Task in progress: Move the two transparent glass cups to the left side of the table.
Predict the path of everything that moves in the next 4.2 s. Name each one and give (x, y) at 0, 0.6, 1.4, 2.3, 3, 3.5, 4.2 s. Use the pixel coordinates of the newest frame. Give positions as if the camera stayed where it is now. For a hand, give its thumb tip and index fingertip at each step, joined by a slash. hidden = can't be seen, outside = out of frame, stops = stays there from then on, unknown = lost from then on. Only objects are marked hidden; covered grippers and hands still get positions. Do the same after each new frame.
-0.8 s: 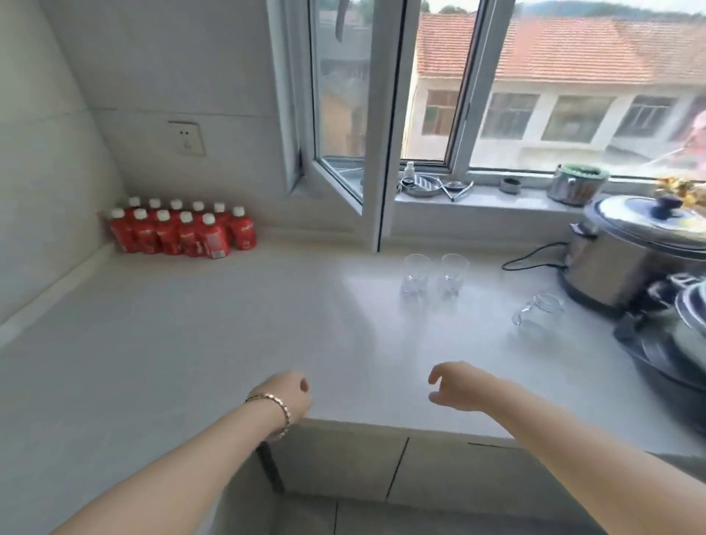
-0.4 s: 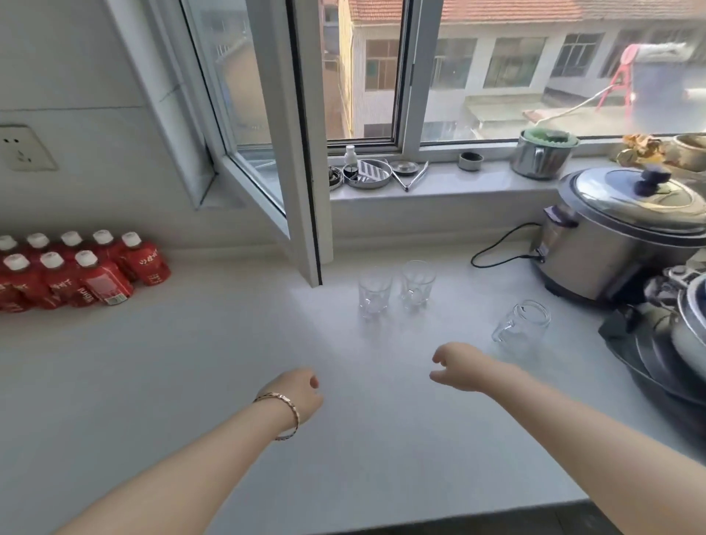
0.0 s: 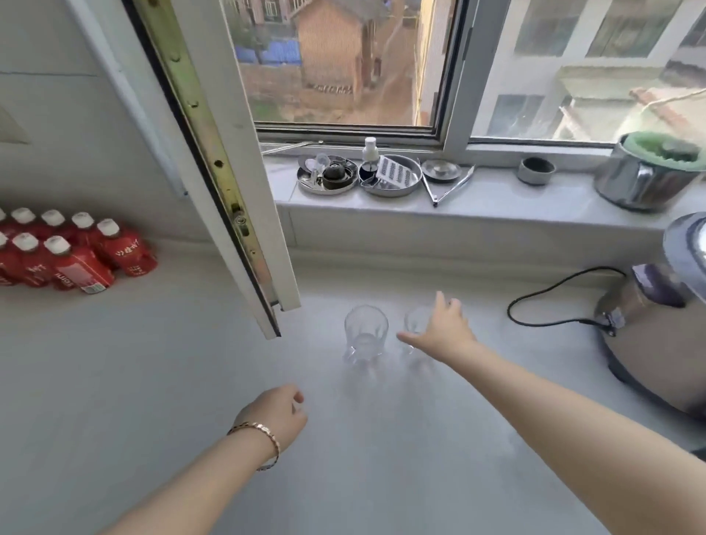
clear glass cup with handle: (366, 333) (367, 329) outside hidden hidden hidden hidden
clear glass cup with handle: (420, 331) (431, 347) outside hidden hidden hidden hidden
left hand: (298, 405)/(301, 398) (377, 352)/(360, 300) outside unknown
right hand: (397, 332)/(440, 292) (423, 361)/(421, 314) outside unknown

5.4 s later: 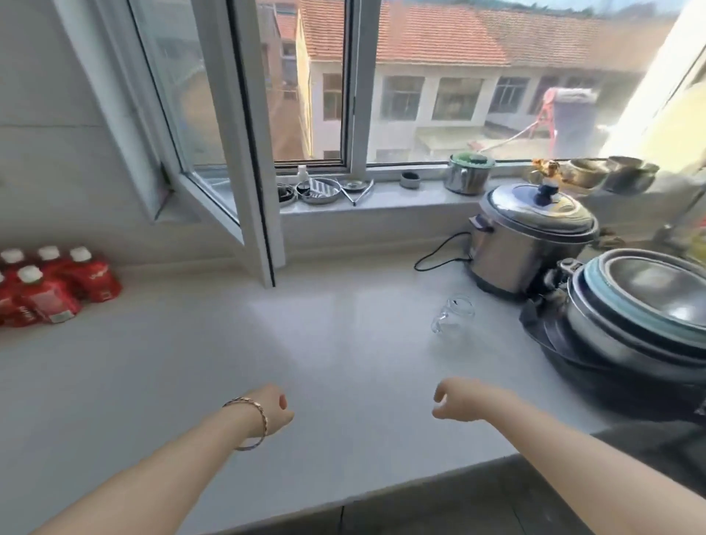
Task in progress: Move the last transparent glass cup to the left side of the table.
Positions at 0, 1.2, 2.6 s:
clear glass mug with handle: (455, 318) (408, 315) hidden
left hand: (288, 407)/(284, 408) (338, 434)/(336, 438) unknown
right hand: (437, 405)/(445, 399) (393, 338)/(379, 311) unknown

